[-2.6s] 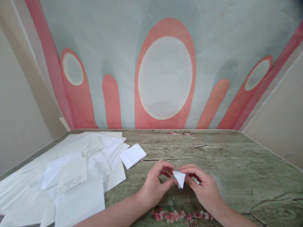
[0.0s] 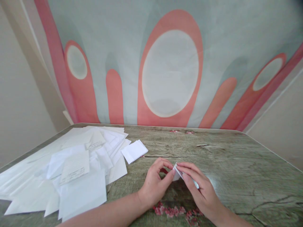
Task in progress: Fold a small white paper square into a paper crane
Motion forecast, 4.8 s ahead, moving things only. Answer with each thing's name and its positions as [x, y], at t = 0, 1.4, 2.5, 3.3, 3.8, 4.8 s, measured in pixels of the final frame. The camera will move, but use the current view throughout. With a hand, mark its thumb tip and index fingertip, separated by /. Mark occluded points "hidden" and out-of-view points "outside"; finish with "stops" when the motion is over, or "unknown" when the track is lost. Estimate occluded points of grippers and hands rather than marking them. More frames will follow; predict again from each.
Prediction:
left hand: [175, 172]/[175, 171] [173, 173]/[175, 172] [174, 168]/[169, 163] [174, 171]/[174, 167] [175, 176]/[175, 171] [171, 166]/[171, 171]
right hand: [185, 178]/[177, 171] [183, 176]/[181, 172] [180, 175]/[179, 180] [182, 171]/[178, 173] [181, 174]/[178, 178] [183, 171]/[181, 164]

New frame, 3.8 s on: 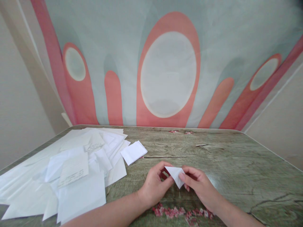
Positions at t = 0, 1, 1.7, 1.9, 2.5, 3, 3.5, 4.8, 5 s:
small white origami paper: [176, 175] [174, 170] [173, 167] [172, 167] [176, 174] [178, 171] [181, 172] [181, 169] [182, 169]
left hand: [174, 177]/[174, 172] [170, 166]/[171, 172] [173, 169]/[171, 172] [173, 170]/[172, 171] [175, 181]/[183, 171] [176, 178]/[185, 171] [175, 176]/[179, 169] [180, 181]/[181, 168] [180, 181]/[181, 168]
right hand: [180, 175]/[178, 179] [182, 172]/[181, 165] [184, 174]/[181, 167] [182, 175]/[180, 169] [180, 175]/[179, 174] [182, 173]/[180, 171] [181, 180]/[178, 167] [181, 175]/[174, 169] [182, 176]/[174, 170]

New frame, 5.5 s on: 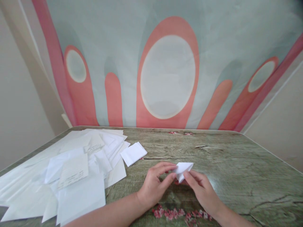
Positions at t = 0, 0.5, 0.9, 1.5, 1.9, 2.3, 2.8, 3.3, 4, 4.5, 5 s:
small white origami paper: [183, 170] [181, 175] [178, 175] [179, 174] [180, 176] [179, 176] [179, 179] [178, 179] [178, 179] [175, 175] [175, 174]
left hand: [175, 175]/[179, 169] [170, 187]/[178, 168] [172, 180]/[180, 167] [169, 178]/[177, 174] [170, 178]/[178, 175] [171, 181]/[179, 173] [174, 172]/[176, 171] [176, 173]/[177, 177] [179, 176]/[173, 176] [176, 172]/[174, 173] [175, 171]/[174, 172]
right hand: [183, 174]/[176, 178] [181, 177]/[180, 186] [180, 177]/[175, 180] [183, 178]/[176, 174] [184, 178]/[175, 170] [184, 178]/[176, 168] [184, 180]/[174, 169] [183, 181]/[175, 169] [184, 180]/[175, 169] [182, 183]/[174, 167] [181, 183]/[174, 166]

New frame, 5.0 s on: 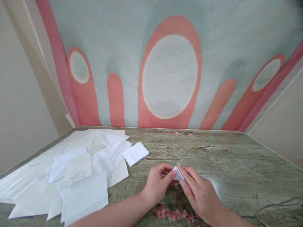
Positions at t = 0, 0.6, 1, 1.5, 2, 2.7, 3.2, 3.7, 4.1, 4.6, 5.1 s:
left hand: [177, 171]/[176, 173] [176, 171]/[180, 171] [174, 169]/[179, 169] [173, 170]/[174, 171] [174, 169]/[174, 172] [173, 171]/[171, 169] [175, 172]/[175, 175] [173, 168]/[173, 172] [173, 167]/[173, 171] [172, 164]/[172, 171] [173, 166]/[174, 173]
right hand: [184, 184]/[177, 167] [183, 177]/[178, 170] [182, 174]/[179, 174] [183, 171]/[179, 170] [182, 172]/[177, 171] [183, 175]/[177, 169] [188, 169]/[179, 179] [185, 173]/[181, 175] [186, 173]/[181, 174] [185, 170]/[184, 181] [186, 173]/[181, 164]

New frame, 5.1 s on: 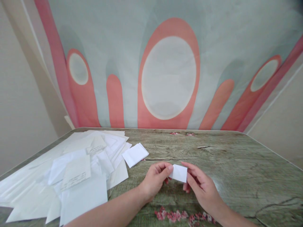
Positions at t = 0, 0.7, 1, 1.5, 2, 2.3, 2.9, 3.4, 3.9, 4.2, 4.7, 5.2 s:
small white origami paper: [179, 173] [183, 181] [185, 183] [177, 180] [177, 178] [176, 176] [177, 178] [177, 176] stops
left hand: [173, 166]/[174, 174] [179, 175]/[178, 180] [181, 179]/[181, 182] [176, 169]/[176, 174] [178, 173]/[178, 175] [180, 176]/[178, 175] [178, 173]/[179, 175] [176, 173]/[176, 169] [174, 171]/[174, 173] [175, 173]/[177, 174] [178, 174]/[179, 177] [179, 175]/[179, 178]
right hand: [186, 174]/[181, 164] [190, 180]/[179, 173] [189, 180]/[182, 177] [184, 183]/[179, 177] [180, 185]/[180, 180] [182, 179]/[181, 182] [181, 178]/[181, 184] [182, 176]/[182, 184] [183, 175]/[181, 182] [182, 177]/[176, 175] stops

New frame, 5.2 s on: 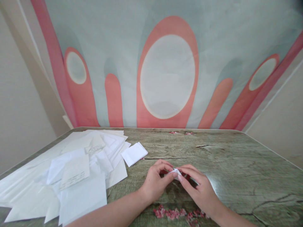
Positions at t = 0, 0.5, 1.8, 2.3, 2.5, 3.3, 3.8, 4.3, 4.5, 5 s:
left hand: [177, 174]/[177, 177] [176, 174]/[176, 175] [175, 176]/[175, 173] [174, 173]/[173, 173] [173, 171]/[172, 172] [176, 174]/[173, 174] [178, 182]/[178, 168] [178, 179]/[178, 169] [177, 176]/[176, 170] [172, 167]/[173, 163]
right hand: [180, 177]/[175, 172] [182, 178]/[179, 179] [181, 173]/[183, 180] [181, 175]/[181, 181] [181, 175]/[179, 180] [181, 175]/[177, 179] [182, 172]/[177, 170] [183, 171]/[177, 166] [179, 176]/[177, 166] [183, 172]/[177, 172]

